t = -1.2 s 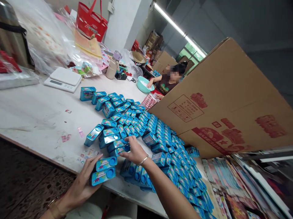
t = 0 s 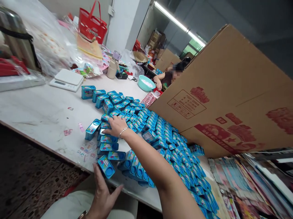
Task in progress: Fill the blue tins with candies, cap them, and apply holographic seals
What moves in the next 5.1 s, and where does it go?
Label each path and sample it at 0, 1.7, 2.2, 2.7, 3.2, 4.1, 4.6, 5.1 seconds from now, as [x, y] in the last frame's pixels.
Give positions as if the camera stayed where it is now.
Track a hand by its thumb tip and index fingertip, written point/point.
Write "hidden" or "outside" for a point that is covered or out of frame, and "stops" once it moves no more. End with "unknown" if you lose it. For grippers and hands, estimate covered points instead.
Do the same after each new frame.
blue candy tin: [106, 167] [75, 144] [70, 145] [65, 136] [61, 128] stops
blue candy tin: [117, 156] [92, 138] [86, 141] [79, 136] [73, 131] stops
blue candy tin: [109, 147] [93, 130] [95, 134] [90, 132] [84, 130] stops
blue candy tin: [108, 139] [108, 139] [108, 139] [108, 139] [108, 139] [96, 158] [83, 158] [17, 128]
blue candy tin: [105, 132] hidden [96, 125] [96, 125] [96, 125] [95, 130] [98, 131] [92, 131]
left hand: [119, 180]/[96, 165] [85, 149]/[70, 134] [99, 149]/[57, 146] unknown
right hand: [101, 130]/[109, 122] [87, 141]/[98, 137] [105, 112]/[112, 107] [98, 114]/[107, 107] [97, 116]/[104, 112] [92, 135]/[103, 131] [98, 139]/[101, 135] [87, 140]/[97, 131]

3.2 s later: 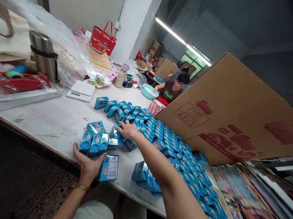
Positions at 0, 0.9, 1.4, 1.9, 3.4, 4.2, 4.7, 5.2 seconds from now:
blue candy tin: [109, 168] [115, 169] [106, 170] [54, 144] [64, 121] [64, 121] hidden hidden
blue candy tin: [114, 144] [118, 143] [121, 144] [115, 144] [100, 138] [100, 138] hidden hidden
bunch of blue tins: hidden [123, 132] [123, 132] [123, 132] [121, 132] [124, 131] [116, 139] [106, 151]
blue candy tin: hidden hidden [136, 143] [136, 143] [136, 143] [135, 140] [133, 149] [117, 167]
left hand: [106, 152]/[75, 145] [112, 174]/[112, 162] [100, 182]/[98, 172] [56, 137]/[54, 123] [105, 151]/[96, 135] [126, 136]/[131, 126] [119, 143]/[127, 135] [100, 163]/[117, 147]
right hand: [115, 128]/[119, 123] [112, 147]/[120, 142] [117, 150]/[118, 146] [108, 152]/[114, 142] [130, 125]/[132, 123] [128, 145]/[137, 135] [127, 148]/[136, 137] [106, 164]/[127, 146]

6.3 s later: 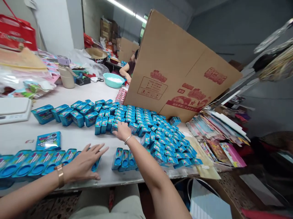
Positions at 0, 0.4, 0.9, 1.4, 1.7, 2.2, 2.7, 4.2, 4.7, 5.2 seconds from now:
blue candy tin: [115, 127] [115, 128] [108, 142] [104, 151] [104, 157] hidden hidden hidden hidden hidden
blue candy tin: hidden hidden hidden hidden hidden hidden hidden [159, 166] [157, 176] [175, 168]
left hand: [98, 176]/[106, 149] [98, 172]/[106, 149] [94, 171]/[102, 149] [97, 169]/[101, 145] [97, 180]/[99, 157] [114, 183]/[122, 173] [144, 186]/[149, 177] [162, 150]/[166, 150] [170, 161]/[170, 160] [175, 158]/[171, 154]
right hand: [111, 133]/[116, 124] [115, 131]/[118, 124] [104, 141]/[111, 131] [97, 147]/[108, 138] [97, 153]/[102, 147] [102, 148]/[104, 148] [152, 143]/[152, 138] [157, 166]/[172, 167] [163, 180]/[172, 175] [180, 172]/[185, 169]

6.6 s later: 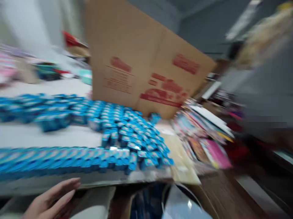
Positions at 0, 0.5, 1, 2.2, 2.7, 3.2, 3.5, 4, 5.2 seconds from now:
holographic seal sheet: [183, 206] [155, 178] [70, 174] outside outside outside outside outside outside
left hand: [64, 195]/[76, 182] outside unknown

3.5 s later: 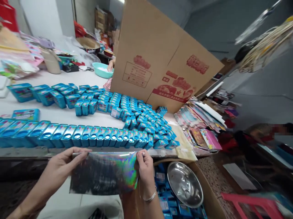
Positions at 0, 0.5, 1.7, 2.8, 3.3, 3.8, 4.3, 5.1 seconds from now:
holographic seal sheet: [105, 172] [97, 175] [88, 182] [82, 198] [87, 196] [91, 201] [93, 201] [87, 197]
left hand: [87, 154]/[85, 157] [95, 149]/[93, 153] [56, 175]/[53, 185] [69, 167]/[75, 170] [73, 168]/[80, 162] unknown
right hand: [139, 153]/[138, 160] [105, 158]/[107, 152] [72, 172]/[74, 164] [69, 169]/[64, 164] [89, 159]/[85, 160] [91, 161]/[89, 165] [92, 162]/[92, 166] [79, 165]/[76, 162]

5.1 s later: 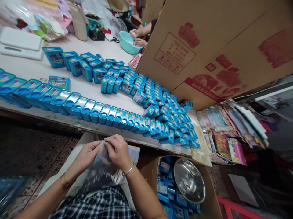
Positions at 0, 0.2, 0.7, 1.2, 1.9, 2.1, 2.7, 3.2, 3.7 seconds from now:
holographic seal sheet: [108, 167] [107, 170] [108, 165] [100, 159] [99, 157] [101, 154] [105, 153] [97, 171] [101, 174]
holographic seal strip: hidden hidden hidden [93, 141] [88, 118] [91, 115] [94, 114] [94, 111] [94, 111]
left hand: [108, 147]/[108, 148] [108, 147]/[106, 152] [109, 143]/[112, 145] [89, 132]/[99, 132] [88, 122]/[96, 130] [90, 120]/[98, 127] [95, 118]/[99, 129] [88, 126]/[96, 130] [101, 136]/[103, 134]
right hand: [106, 144]/[104, 140] [107, 145]/[104, 140] [109, 144]/[104, 141] [103, 136]/[100, 141] [90, 110]/[92, 112] [94, 107]/[94, 109] [95, 108]/[94, 107] [91, 129]/[89, 123] [104, 146]/[102, 139]

